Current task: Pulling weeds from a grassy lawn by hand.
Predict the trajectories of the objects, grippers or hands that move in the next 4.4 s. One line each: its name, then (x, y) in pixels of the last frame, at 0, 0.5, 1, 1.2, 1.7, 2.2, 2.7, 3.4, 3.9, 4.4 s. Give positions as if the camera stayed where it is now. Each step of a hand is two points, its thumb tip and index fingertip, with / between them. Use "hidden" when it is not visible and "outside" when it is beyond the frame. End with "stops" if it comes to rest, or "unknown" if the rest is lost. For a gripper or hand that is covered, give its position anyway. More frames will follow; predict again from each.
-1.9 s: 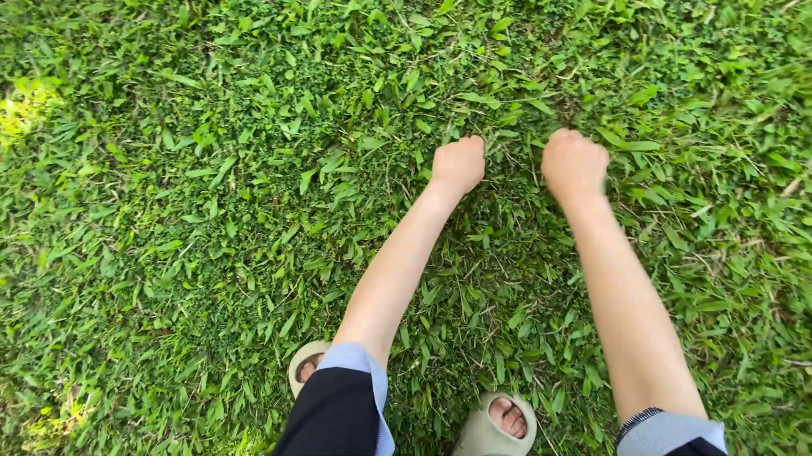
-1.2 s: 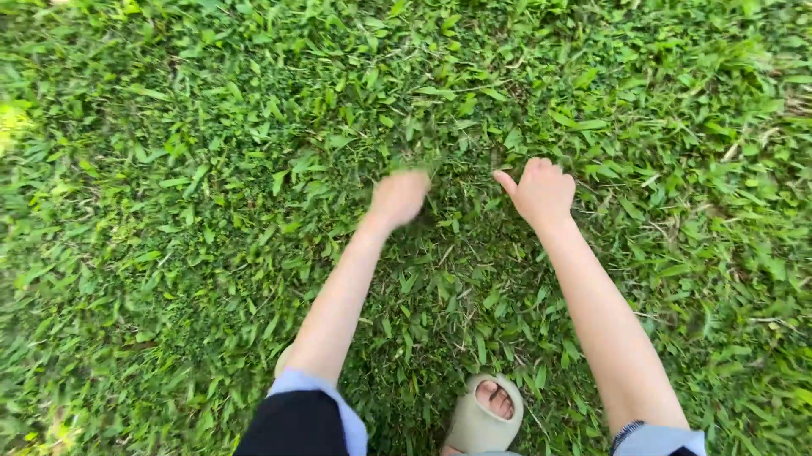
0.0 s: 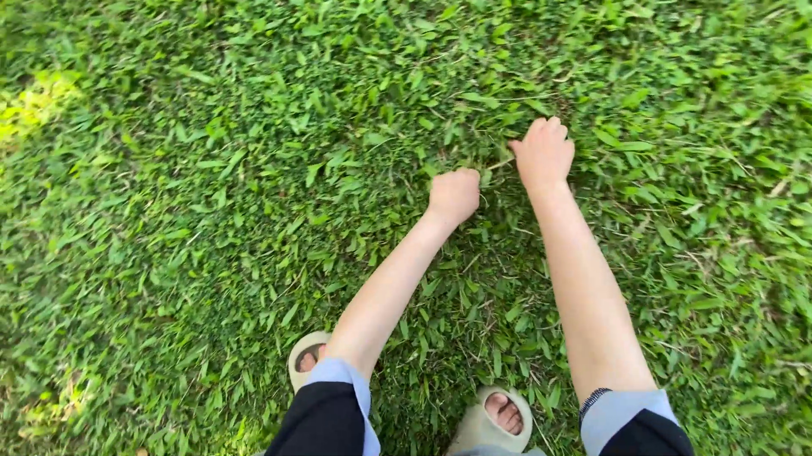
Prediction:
leafy green weed sprig: (472, 167) (483, 173) (502, 121) (565, 97) hidden hidden hidden hidden hidden hidden
clump of green weeds: hidden hidden hidden hidden (497, 112) (481, 156) hidden hidden hidden hidden
left hand: (466, 188)/(466, 189) (469, 187)/(462, 189) (502, 126)/(493, 126) (571, 92)/(563, 118) (511, 148)/(497, 121) (472, 179)/(469, 180) (503, 196)/(461, 191) (456, 220)/(455, 224) (452, 228)/(449, 232) (423, 251)/(414, 255)
right hand: (507, 146)/(540, 133) (522, 164)/(525, 162) (527, 237)/(531, 245) (583, 244)/(598, 257) (554, 217)/(566, 235) (576, 185)/(612, 190) (572, 246)/(580, 258) (507, 225)/(510, 225) (509, 232)/(522, 244) (491, 239)/(500, 243)

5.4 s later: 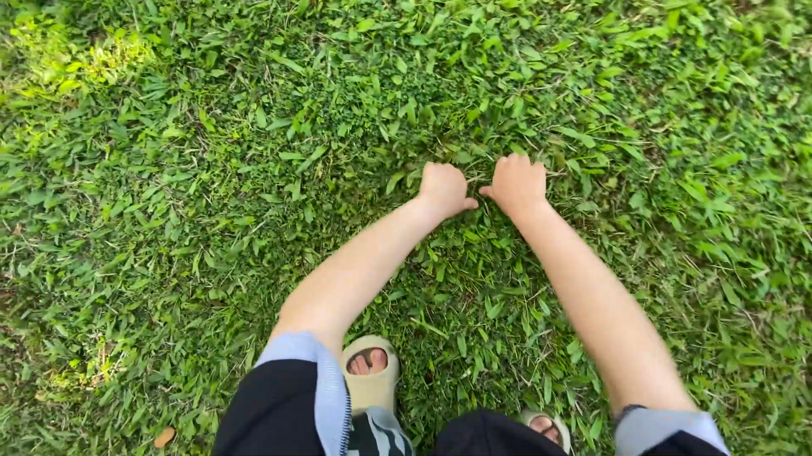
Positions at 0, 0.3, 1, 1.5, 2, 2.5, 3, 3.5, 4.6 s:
left hand: (475, 206)/(447, 189) (454, 195)/(451, 195) (414, 136)/(377, 126) (373, 170)/(370, 173) (338, 138)/(340, 141) (337, 109)/(337, 113) (313, 130)/(310, 133) (332, 111)/(324, 103) (381, 124)/(371, 131)
right hand: (484, 189)/(504, 165) (500, 178)/(503, 177) (489, 138)/(505, 131) (400, 147)/(414, 133) (404, 157)/(420, 160) (421, 143)/(442, 133) (431, 63)/(437, 59) (398, 123)/(412, 91) (396, 103)/(419, 75)

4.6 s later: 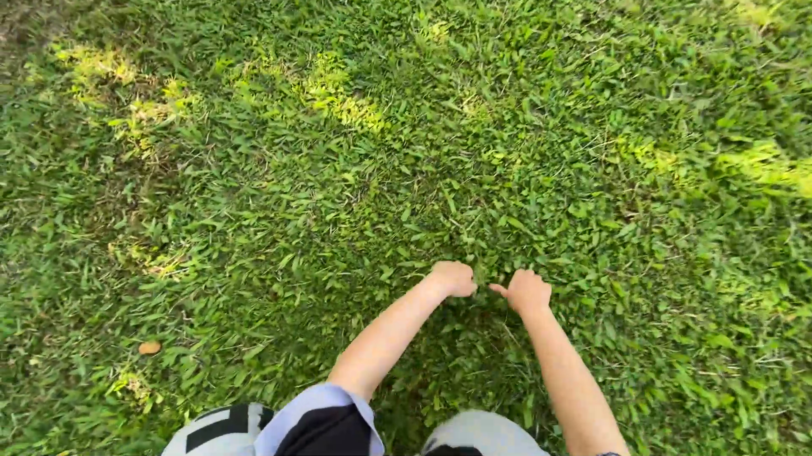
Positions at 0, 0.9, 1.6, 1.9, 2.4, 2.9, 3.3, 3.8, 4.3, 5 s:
clump of green weeds: hidden (479, 304) (478, 261) hidden hidden hidden hidden hidden hidden hidden
tuft of green grass: hidden hidden hidden hidden (525, 288) (535, 305) hidden hidden hidden hidden
left hand: (474, 291)/(463, 286) (460, 317)/(458, 319) (484, 286)/(468, 282) (465, 300)/(464, 299) (479, 304)/(469, 307) (487, 314)/(461, 303) (464, 321)/(463, 319) (450, 213)/(452, 211) (447, 236)/(444, 220) (436, 253)/(436, 255)
right hand: (493, 284)/(522, 280) (499, 284)/(535, 288) (501, 316)/(509, 323) (513, 282)/(539, 284) (531, 303)/(534, 307) (530, 318)/(542, 327) (518, 280)/(551, 265) (526, 288)/(532, 294) (495, 254)/(522, 259) (482, 252)/(485, 253)

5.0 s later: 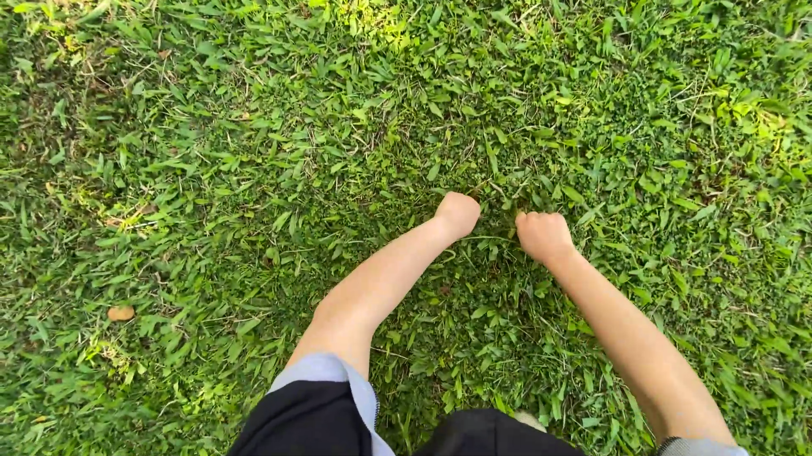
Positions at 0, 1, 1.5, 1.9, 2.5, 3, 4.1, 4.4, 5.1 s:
left hand: (465, 219)/(463, 219) (454, 217)/(461, 199) (471, 206)/(461, 171) (457, 189)/(453, 188) (474, 217)/(471, 215) (471, 220)/(468, 214) (445, 273)/(447, 266) (467, 247)/(467, 245) (485, 287)/(492, 247)
right hand: (526, 227)/(528, 227) (557, 249)/(574, 222) (553, 252)/(571, 236) (551, 250)/(566, 246) (544, 273)/(555, 271) (563, 267)/(577, 240) (560, 270)/(586, 245) (541, 292)/(546, 282) (609, 264)/(618, 273)

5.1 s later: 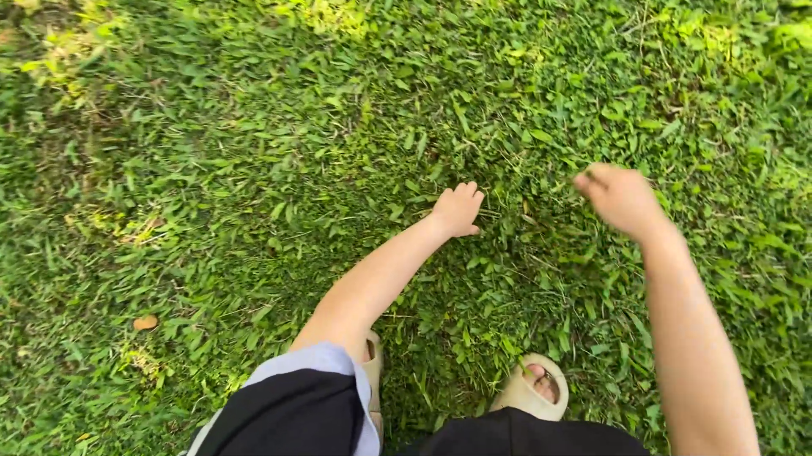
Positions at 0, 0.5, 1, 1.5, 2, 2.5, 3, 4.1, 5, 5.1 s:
left hand: (475, 236)/(475, 198) (469, 230)/(471, 220) (510, 183)/(516, 149) (489, 188)/(487, 189) (472, 221)/(467, 221) (440, 202)/(442, 199) (501, 235)/(492, 207) (473, 253)/(473, 251) (408, 164)/(403, 165) (400, 165)/(396, 166)
right hand: (577, 178)/(589, 187) (551, 202)/(559, 202) (567, 184)/(579, 193) (543, 203)/(553, 208) (551, 218)/(561, 225) (534, 196)/(545, 174) (517, 239)/(529, 235) (528, 241)/(539, 242) stops

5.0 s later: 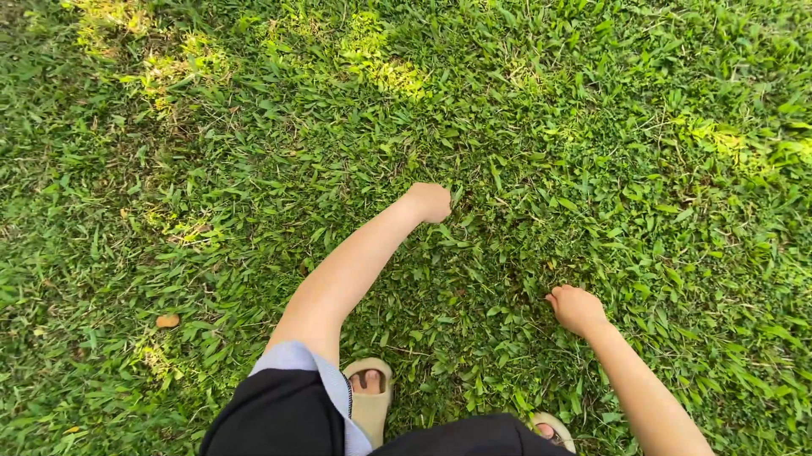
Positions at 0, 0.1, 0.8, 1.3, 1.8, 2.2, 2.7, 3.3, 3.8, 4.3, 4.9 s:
left hand: (445, 210)/(439, 210) (437, 210)/(432, 210) (423, 218)/(418, 220) (437, 222)/(429, 226) (528, 188)/(515, 183) (490, 251)/(477, 248) (462, 288)/(460, 287) (463, 221)/(463, 216) (493, 254)/(469, 245) (471, 256)/(469, 256) (485, 242)/(479, 239)
right hand: (546, 295)/(558, 299) (546, 295)/(557, 300) (560, 281)/(572, 292) (543, 255)/(555, 224) (516, 259)/(518, 258) (584, 257)/(586, 250) (533, 287)/(544, 296) (562, 275)/(574, 278) (525, 252)/(537, 258) (582, 266)/(597, 270) (554, 273)/(560, 281)

